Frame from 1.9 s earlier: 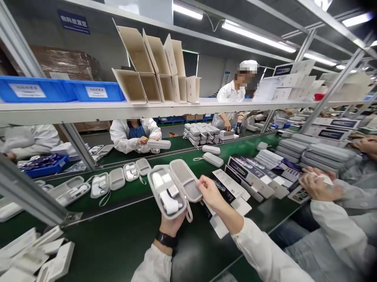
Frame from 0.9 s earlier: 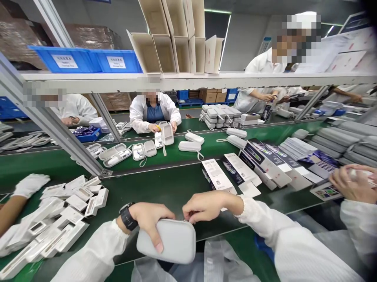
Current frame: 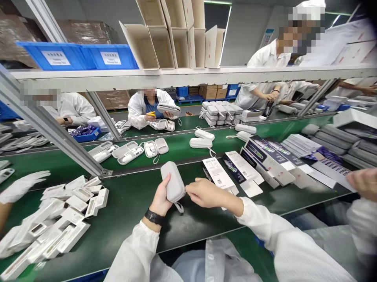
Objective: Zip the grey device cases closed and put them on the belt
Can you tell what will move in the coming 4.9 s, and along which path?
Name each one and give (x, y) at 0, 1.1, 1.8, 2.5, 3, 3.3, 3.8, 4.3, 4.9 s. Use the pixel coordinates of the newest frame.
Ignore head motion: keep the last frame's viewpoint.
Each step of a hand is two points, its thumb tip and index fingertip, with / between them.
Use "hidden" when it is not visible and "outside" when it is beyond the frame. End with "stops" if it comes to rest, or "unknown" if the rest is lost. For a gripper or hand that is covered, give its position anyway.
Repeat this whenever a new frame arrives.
grey zippered device case: (173, 182) (184, 153) (223, 144) stops
grey zippered device case: (156, 147) (156, 147) (177, 140) (167, 203) (153, 239) (150, 251) (164, 193) (168, 188) (163, 186)
left hand: (173, 174)/(177, 176) (182, 176)/(177, 170) (172, 141)/(172, 141) (177, 213)/(176, 187) (142, 256)/(163, 231) (131, 266)/(159, 241) (168, 188)/(172, 192) (166, 181)/(171, 181) (166, 184)/(164, 181)
right hand: (189, 194)/(190, 196) (190, 151)/(195, 149) (182, 139)/(184, 138) (183, 196)/(181, 182) (177, 213)/(173, 215) (181, 222)/(184, 225) (183, 209)/(184, 210) (181, 211)/(182, 211) (182, 193)/(182, 195)

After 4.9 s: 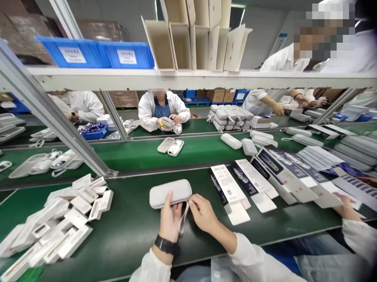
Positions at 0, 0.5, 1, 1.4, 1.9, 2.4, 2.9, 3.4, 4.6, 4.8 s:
grey zippered device case: (170, 193) (196, 141) (262, 154) stops
grey zippered device case: (171, 146) (171, 146) (181, 127) (180, 147) (173, 275) (165, 279) outside (164, 260) (194, 260) (192, 267)
left hand: (173, 191)/(171, 187) (171, 163)/(168, 160) (182, 144)/(182, 144) (185, 162)/(184, 162) outside/(183, 240) outside/(169, 247) outside/(167, 254) (154, 253)/(173, 229) outside/(201, 265) outside/(198, 272)
right hand: (190, 202)/(189, 203) (200, 140)/(203, 140) unknown

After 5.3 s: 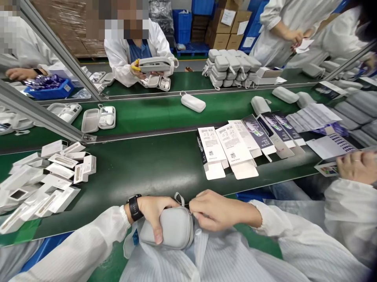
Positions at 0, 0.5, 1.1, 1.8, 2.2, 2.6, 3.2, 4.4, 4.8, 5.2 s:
grey zippered device case: (167, 228) (166, 218) (164, 181) (168, 168) (164, 165) (157, 166) (152, 164) (176, 163) (173, 165) (175, 166)
left hand: (154, 248)/(180, 223) (166, 228)/(177, 222) (164, 167)/(170, 177) unknown
right hand: (199, 214)/(204, 215) (189, 198)/(196, 201) (176, 196)/(179, 199) (178, 179)/(181, 174) (170, 180)/(169, 167) (168, 183)/(165, 169) (167, 180)/(169, 173) (184, 173)/(188, 181) (180, 176)/(183, 183) (185, 169)/(189, 179)

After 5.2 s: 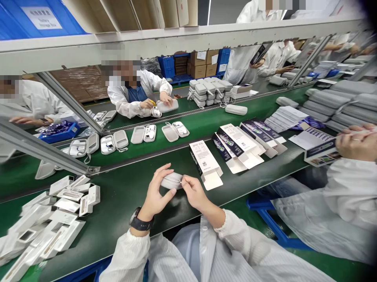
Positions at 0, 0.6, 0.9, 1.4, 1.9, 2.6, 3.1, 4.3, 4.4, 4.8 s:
grey zippered device case: (171, 181) (189, 180) (201, 181) (194, 173) (207, 142) (219, 111) stops
grey zippered device case: (175, 131) (175, 131) (175, 131) (175, 131) (175, 131) (206, 115) (178, 116) (157, 158) (156, 158) (154, 162)
left hand: (173, 187)/(172, 171) (197, 194)/(194, 172) (202, 191)/(204, 177) (195, 180)/(190, 175) unknown
right hand: (181, 182)/(185, 191) (196, 180)/(204, 188) (211, 180)/(218, 189) (201, 181)/(204, 187) (203, 181)/(206, 187) (197, 126)/(197, 120) (184, 119)/(184, 122) (171, 171)/(173, 177) (173, 173)/(172, 179) (179, 173)/(178, 176)

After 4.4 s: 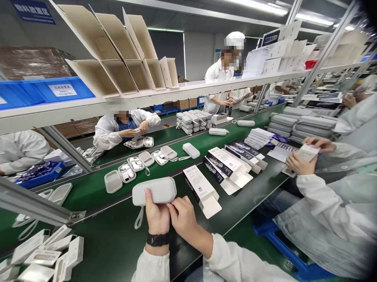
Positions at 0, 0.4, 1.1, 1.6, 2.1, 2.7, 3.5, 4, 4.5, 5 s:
grey zippered device case: (154, 191) (152, 195) (175, 254) (149, 197) (129, 168) (138, 163) stops
grey zippered device case: (164, 155) (164, 155) (164, 155) (164, 155) (183, 142) (188, 140) (150, 173) (153, 201) (164, 206) (169, 207)
left hand: (147, 188)/(155, 184) (149, 190)/(147, 188) (175, 277)/(185, 247) (149, 196)/(145, 189) (121, 171)/(114, 171) (132, 175)/(128, 178) (157, 179)/(158, 174) (162, 215)/(164, 197) (151, 217)/(160, 204) (154, 218)/(162, 204)
right hand: (171, 204)/(170, 211) (177, 203)/(176, 207) (182, 218)/(181, 223) (187, 201)/(185, 201) (186, 155)/(189, 152) (186, 150)/(194, 142) (171, 183)/(172, 175) (176, 200)/(176, 191) (171, 204)/(176, 203) (175, 210)/(175, 203)

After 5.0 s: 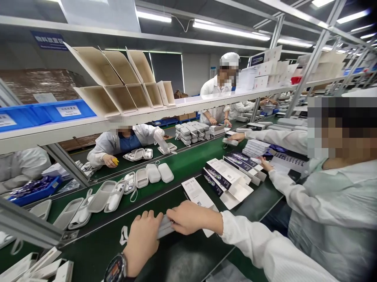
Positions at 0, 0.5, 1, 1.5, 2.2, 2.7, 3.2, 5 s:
grey zippered device case: (164, 226) (166, 238) (164, 241) (163, 237) (160, 233) (151, 229) (140, 214) (165, 171)
grey zippered device case: (135, 180) (135, 180) (135, 180) (135, 180) (135, 180) (135, 180) (135, 180) (118, 178)
left hand: (150, 238)/(159, 222) (154, 253)/(161, 234) (155, 256)/(160, 234) (155, 255)/(159, 232) (150, 250)/(155, 231) (154, 235)/(152, 219) (143, 216)/(140, 215) (118, 180)/(121, 181)
right hand: (172, 228)/(172, 220) (176, 235)/(172, 229) (174, 238)/(170, 235) (173, 234)/(169, 229) (177, 226)/(181, 227) (168, 221)/(174, 221) (159, 241)/(167, 241) (129, 180)/(130, 175)

